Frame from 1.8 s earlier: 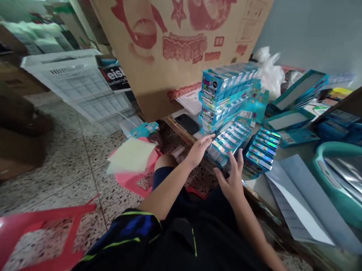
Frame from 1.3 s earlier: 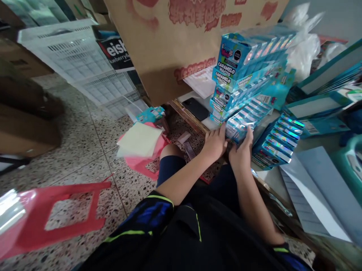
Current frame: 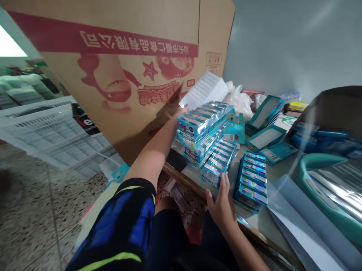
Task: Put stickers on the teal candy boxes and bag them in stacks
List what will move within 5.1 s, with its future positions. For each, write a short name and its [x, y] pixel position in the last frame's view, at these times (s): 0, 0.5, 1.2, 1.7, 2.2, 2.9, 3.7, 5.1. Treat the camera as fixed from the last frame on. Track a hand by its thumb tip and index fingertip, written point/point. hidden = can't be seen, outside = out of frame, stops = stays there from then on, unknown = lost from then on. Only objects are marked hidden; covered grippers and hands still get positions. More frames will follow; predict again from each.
clear plastic bag: hidden hidden hidden [125, 214] [129, 210] [121, 208] [175, 217] [178, 262]
right hand: [209, 190]/[223, 173] [213, 193]/[225, 176] [209, 199]/[231, 178] [210, 197]/[230, 176] [214, 196]/[230, 177] [196, 224]/[200, 209] [186, 231]/[177, 235] unknown

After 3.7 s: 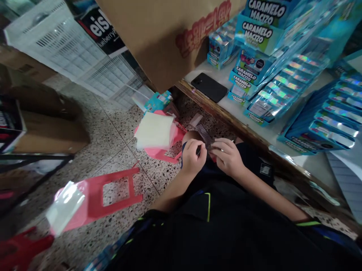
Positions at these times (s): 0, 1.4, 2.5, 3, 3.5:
tray of teal candy boxes: [324, 119] [324, 119] [324, 119] [337, 107] [349, 131]
clear plastic bag: [206, 141] [207, 168] [237, 151] [233, 140] [227, 141]
left hand: [202, 145]/[204, 147] [206, 147]/[210, 148] [214, 145]/[225, 145] [207, 144]/[220, 143] [202, 141]/[213, 140]

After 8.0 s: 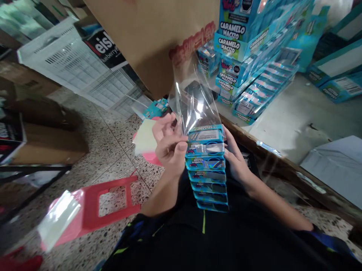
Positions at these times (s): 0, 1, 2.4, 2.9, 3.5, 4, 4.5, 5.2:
tray of teal candy boxes: [207, 167] [203, 165] [196, 148] [196, 149] [202, 148] [197, 150] [195, 149] [197, 152]
clear plastic bag: [195, 102] [186, 95] [178, 114] [172, 123] [180, 123] [186, 124] [188, 132] [196, 147]
left hand: [184, 147]/[187, 142] [200, 143]/[198, 141] [184, 131]/[177, 128] [183, 137]/[177, 133] [188, 149]/[187, 142] [182, 148]/[185, 145] [181, 163]/[186, 160] [190, 182]/[191, 177]
right hand: [222, 151]/[221, 126] [214, 137]/[208, 127] [195, 122]/[193, 126] unknown

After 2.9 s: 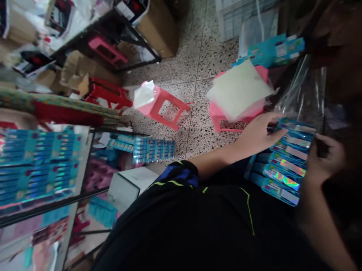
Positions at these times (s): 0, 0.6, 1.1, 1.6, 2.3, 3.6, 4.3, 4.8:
tray of teal candy boxes: [284, 160] [292, 163] [272, 155] [270, 152] [271, 157] [259, 141] hidden hidden
clear plastic bag: [301, 98] [315, 104] [308, 114] [291, 129] [279, 150] [267, 136] hidden hidden
left hand: [287, 131]/[287, 117] [269, 144]/[276, 135] [262, 134]/[268, 133] [246, 149]/[252, 150] [237, 173]/[240, 168] [262, 154]/[265, 136] unknown

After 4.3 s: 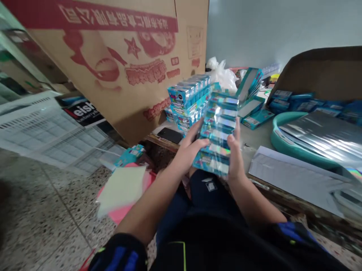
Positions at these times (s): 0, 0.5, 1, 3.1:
tray of teal candy boxes: [217, 134] [210, 121] [213, 120] [211, 123]
clear plastic bag: [218, 129] [211, 118] [213, 118] [212, 122]
left hand: [208, 141]/[206, 119] [208, 114]/[215, 113] [195, 138]/[197, 134] [177, 114]/[167, 114]
right hand: [228, 136]/[236, 117] [216, 109]/[222, 101] [219, 119]/[222, 113] [226, 161]/[228, 157]

